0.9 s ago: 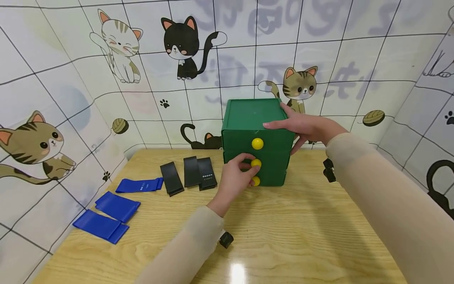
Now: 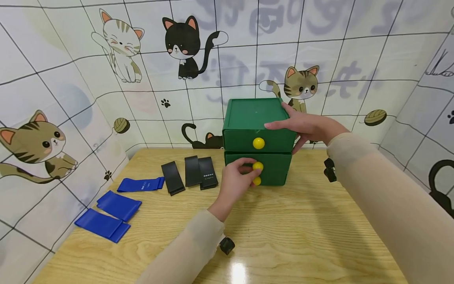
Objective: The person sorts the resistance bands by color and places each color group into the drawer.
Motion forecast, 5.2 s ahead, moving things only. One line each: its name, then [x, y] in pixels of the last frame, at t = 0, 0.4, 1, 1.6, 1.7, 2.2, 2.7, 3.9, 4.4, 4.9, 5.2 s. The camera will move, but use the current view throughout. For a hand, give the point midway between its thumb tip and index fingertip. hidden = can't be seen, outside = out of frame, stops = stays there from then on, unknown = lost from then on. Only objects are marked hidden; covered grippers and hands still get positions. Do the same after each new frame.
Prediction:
green middle drawer with yellow knob: [266, 165] [263, 167] [261, 182] [264, 193] [264, 192] [261, 189] stops
black resistance band: [173, 177] [173, 177] [173, 177] [173, 177] [173, 177] [173, 177] [173, 177] [173, 178] [170, 170] [163, 145] [173, 144]
left hand: [263, 167] [263, 176] [266, 204] [270, 225] [270, 224] [265, 216] [191, 153] [171, 165] [169, 153] [164, 130] [171, 125]

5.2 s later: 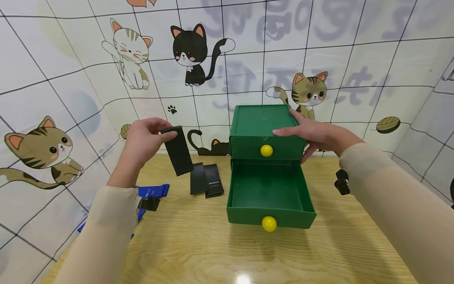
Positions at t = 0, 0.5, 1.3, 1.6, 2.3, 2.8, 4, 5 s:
black resistance band: [178, 151] [201, 165] [247, 198] [249, 183] [248, 186] [256, 185] stops
left hand: [177, 131] [199, 146] [246, 168] [247, 166] [249, 167] [216, 150] [202, 163] [200, 163]

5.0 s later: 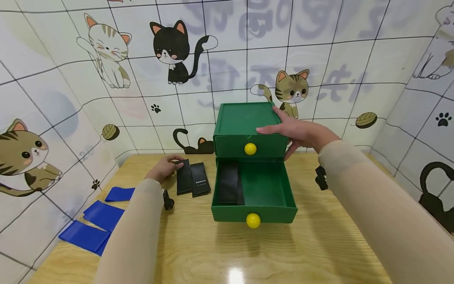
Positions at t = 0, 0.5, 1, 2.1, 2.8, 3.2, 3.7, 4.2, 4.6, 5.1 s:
black resistance band: [184, 177] [180, 173] [176, 151] [197, 169] [234, 176] [269, 188] [278, 195] [277, 194] [278, 182] [278, 186]
left hand: [186, 162] [180, 156] [175, 136] [200, 146] [241, 150] [273, 160] [282, 164] [278, 164] [277, 159] [279, 168]

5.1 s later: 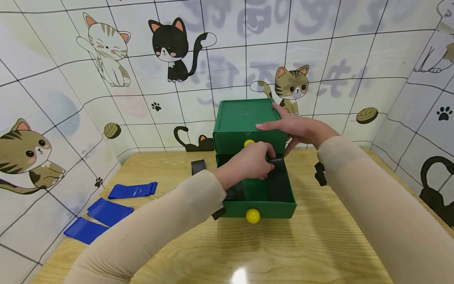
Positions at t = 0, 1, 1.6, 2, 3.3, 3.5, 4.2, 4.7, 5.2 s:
black resistance band with white print: [199, 166] [199, 166] [199, 166] [199, 166] [199, 166] [199, 166] [199, 177] [197, 179] [197, 180]
left hand: [278, 164] [277, 160] [272, 171] [269, 173] [200, 150] [201, 149] [200, 161] stops

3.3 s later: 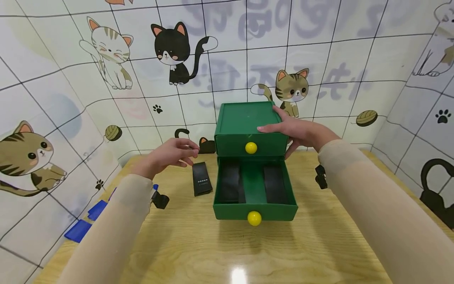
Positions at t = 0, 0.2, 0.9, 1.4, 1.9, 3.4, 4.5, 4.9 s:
black resistance band with white print: [201, 178] [201, 178] [201, 179] [200, 180] [200, 181] [200, 183] [199, 150] [203, 152]
left hand: [201, 152] [202, 152] [201, 163] [199, 167] [200, 166] [200, 168] [195, 127] [201, 126]

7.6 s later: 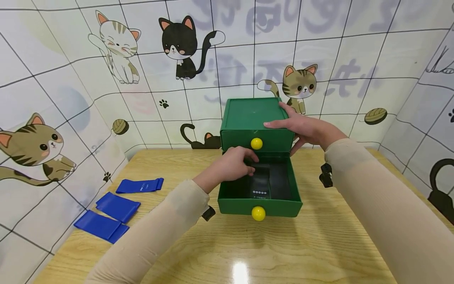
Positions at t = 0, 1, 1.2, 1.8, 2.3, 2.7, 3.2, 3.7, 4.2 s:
green middle drawer with yellow knob: [259, 201] [259, 201] [259, 201] [259, 200] [258, 181] [264, 164] stops
left hand: [259, 167] [251, 168] [254, 179] [263, 217] [260, 194] [261, 165] [259, 174] [261, 180] [260, 183]

